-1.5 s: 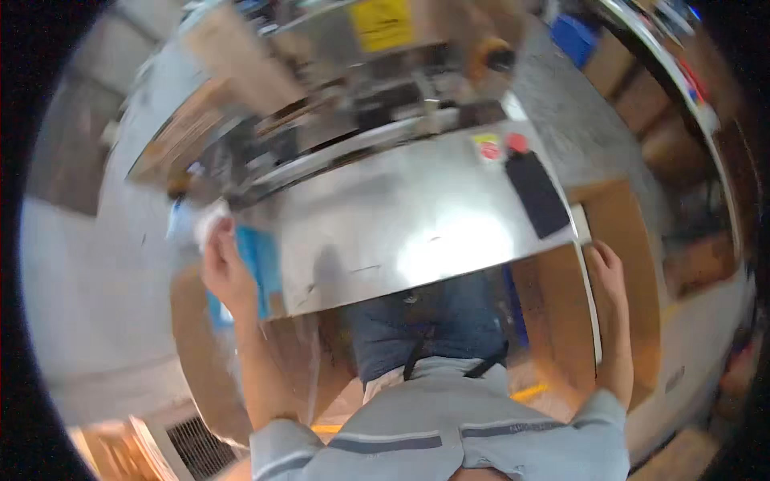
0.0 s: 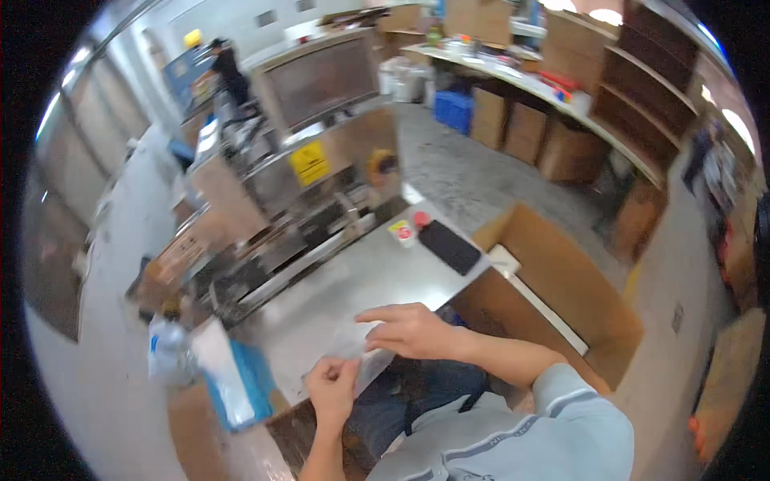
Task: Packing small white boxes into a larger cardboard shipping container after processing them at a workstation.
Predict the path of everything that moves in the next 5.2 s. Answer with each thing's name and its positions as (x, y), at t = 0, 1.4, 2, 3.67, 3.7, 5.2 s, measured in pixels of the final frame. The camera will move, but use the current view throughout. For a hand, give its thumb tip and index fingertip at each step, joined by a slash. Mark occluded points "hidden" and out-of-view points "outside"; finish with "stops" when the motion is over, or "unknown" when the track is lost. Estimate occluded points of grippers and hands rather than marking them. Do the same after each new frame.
clear plastic bag: (359, 355) (368, 363) (314, 307) (308, 287) (308, 285) hidden
left hand: (359, 359)/(360, 367) (348, 371)/(346, 359) (281, 270)/(281, 280) (341, 335)/(304, 330) (339, 335)/(300, 331) (306, 311)/(292, 302)
right hand: (376, 346)/(379, 337) (403, 369)/(409, 360) (323, 258)/(326, 259) (292, 260)/(293, 245) (291, 259)/(293, 244) (328, 287)/(329, 265)

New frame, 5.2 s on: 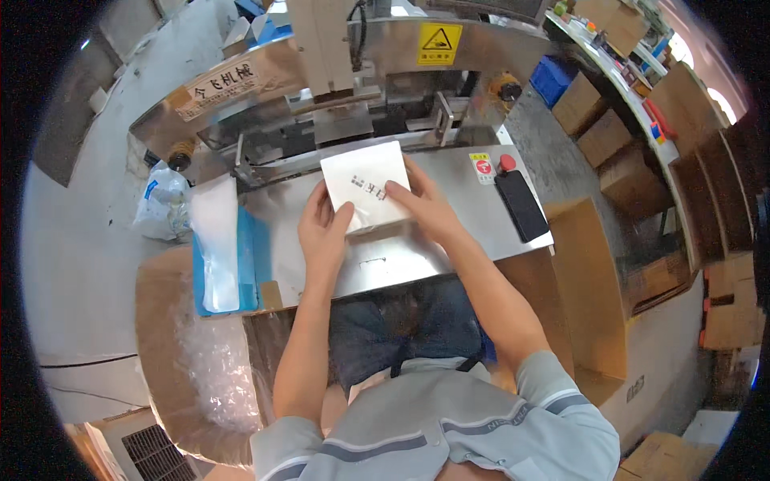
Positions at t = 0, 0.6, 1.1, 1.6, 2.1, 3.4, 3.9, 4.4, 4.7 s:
white wrapped box with printed logo: (366, 186) (450, 219) (500, 241) (546, 248) (556, 274) hidden hidden hidden hidden
clear plastic bag: hidden hidden hidden hidden hidden hidden (232, 227) (213, 235) (350, 294)
left hand: (349, 202)/(332, 184) (350, 185)/(334, 170) (349, 123)/(335, 119) (409, 209)/(407, 209) (385, 244)/(386, 233) (207, 344)/(199, 326) (210, 212)/(205, 215) (201, 212)/(202, 206) (388, 297)/(391, 284)
right hand: (389, 185)/(395, 160) (469, 220)/(476, 198) (520, 249)/(526, 225) (566, 258)/(575, 235) (560, 269)/(568, 265) (558, 263)/(556, 255) (564, 233)/(563, 224) (557, 228)/(557, 211) (413, 289)/(409, 266)

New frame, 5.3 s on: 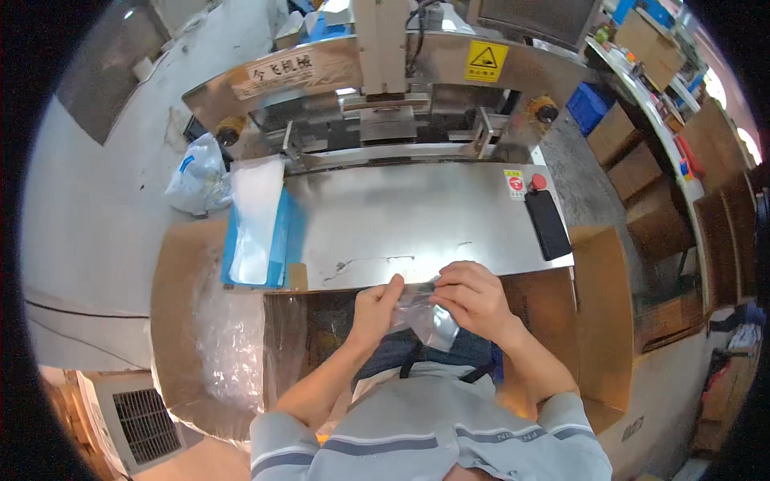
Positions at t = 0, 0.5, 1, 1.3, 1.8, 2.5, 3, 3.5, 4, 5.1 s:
clear plastic bag: (423, 313) (430, 297) (418, 298) (417, 285) (407, 264) (388, 174) (390, 176) (391, 172) (391, 170) hidden
left hand: (405, 279)/(401, 308) (430, 303)/(433, 292) (399, 296)/(395, 298) (383, 287)/(380, 288) (373, 257)/(370, 259) (386, 137)/(373, 140) (415, 253)/(398, 226) (418, 249)/(396, 226) (413, 249)/(389, 222) (390, 240)/(359, 216)
right hand: (440, 300)/(447, 292) (442, 301)/(449, 295) (449, 313)/(446, 308) (460, 289)/(461, 286) (455, 269)/(454, 268) (422, 128)/(427, 131) (397, 157)/(403, 132) (403, 153)/(408, 130) (400, 140)/(407, 125) (452, 207)/(456, 188)

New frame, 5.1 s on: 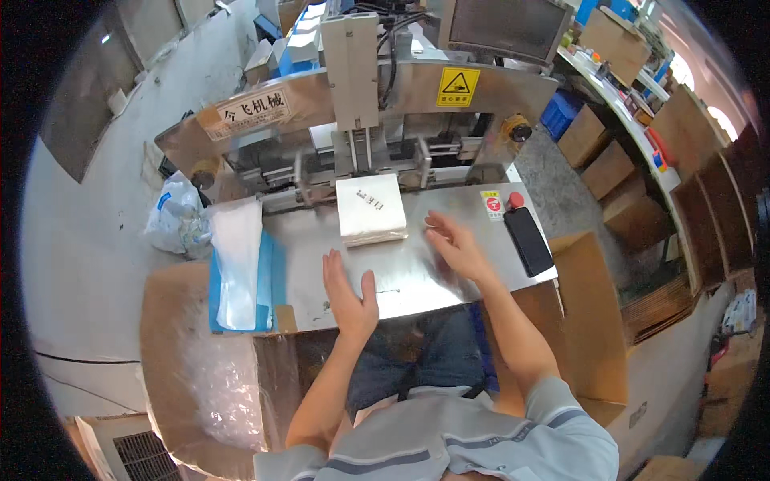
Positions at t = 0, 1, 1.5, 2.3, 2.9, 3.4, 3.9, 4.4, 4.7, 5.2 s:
white wrapped box with printed logo: (371, 208) (421, 270) (485, 294) (557, 346) (531, 340) hidden hidden hidden hidden hidden
clear plastic bag: hidden hidden hidden hidden hidden hidden hidden (246, 250) (242, 246) (427, 317)
left hand: (374, 274)/(341, 253) (357, 237)/(361, 237) (391, 199)/(372, 205) (374, 281)/(360, 258) (369, 284)/(362, 264) (176, 304)/(164, 294) (214, 259)/(204, 258) (215, 223)/(212, 223) (223, 218)/(223, 212) (418, 315)/(419, 305)
right hand: (433, 235)/(435, 214) (437, 271)/(446, 230) (499, 306)/(512, 262) (556, 348)/(566, 333) (522, 339)/(528, 339) (567, 304)/(568, 295) (563, 273)/(563, 260) (562, 288)/(561, 274) (539, 280)/(537, 261) (441, 301)/(442, 303)

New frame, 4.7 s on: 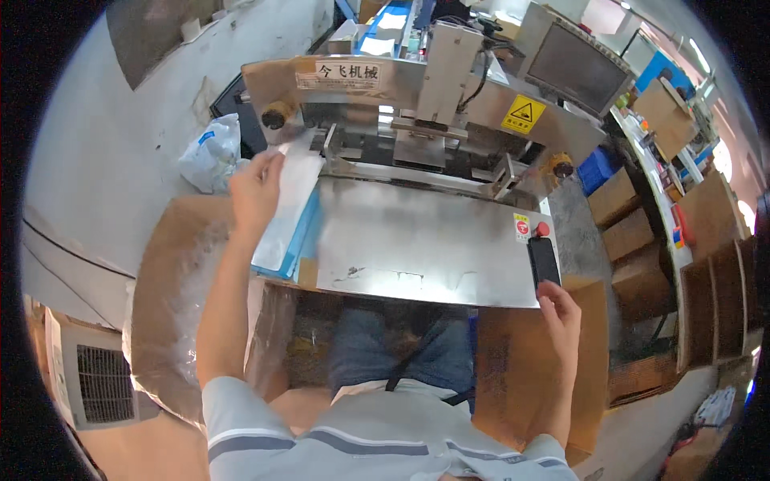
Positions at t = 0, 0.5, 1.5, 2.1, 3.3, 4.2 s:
clear plastic bag: (289, 192) (449, 299) (434, 316) (422, 270) (408, 200) (417, 190)
left hand: (281, 161)/(281, 156) (444, 294)/(446, 286) (421, 321)/(420, 318) (393, 261)/(384, 263) (426, 267)/(412, 239) (413, 251)/(380, 220)
right hand: (547, 300)/(549, 284) (464, 290)/(464, 292) (450, 331)/(455, 327) (460, 279)/(459, 278) (423, 183)/(429, 162) (423, 156)/(436, 143)

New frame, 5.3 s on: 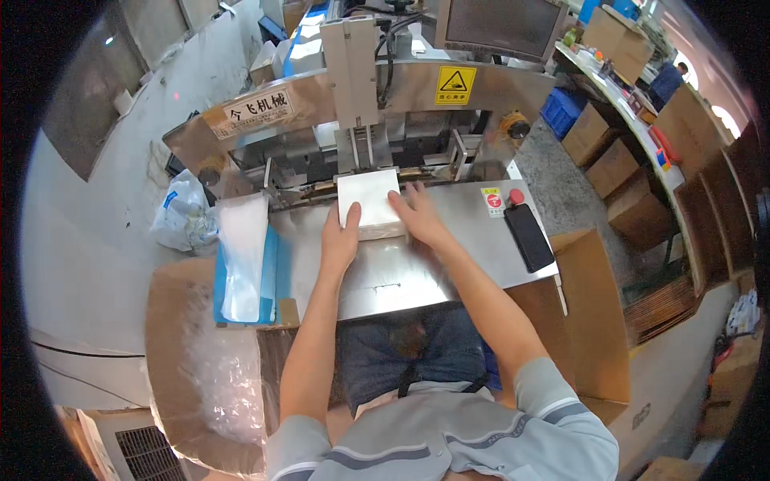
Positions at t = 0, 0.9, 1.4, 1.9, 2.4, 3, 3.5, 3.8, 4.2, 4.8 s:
white wrapped box with printed logo: (369, 203) (413, 265) (546, 274) (581, 346) (553, 329) (570, 326) (577, 330) (583, 334) (592, 339) (592, 339)
clear plastic bag: hidden hidden hidden hidden hidden hidden (240, 252) (237, 234) (398, 264) (418, 313)
left hand: (358, 204)/(342, 200) (395, 256)/(394, 243) (383, 204)/(367, 199) (353, 204)/(343, 193) (328, 247)/(317, 231) (232, 210)/(228, 206) (230, 224)/(218, 228) (209, 215)/(208, 212) (365, 287)/(367, 277) (388, 303)/(379, 290)
right hand: (394, 195)/(416, 181) (442, 269)/(462, 235) (570, 280)/(565, 276) (590, 346)/(595, 354) (550, 337)/(543, 345) (549, 323)/(553, 318) (575, 313)/(574, 306) (575, 285)/(577, 271) (418, 307)/(434, 252) (422, 330)/(433, 320)

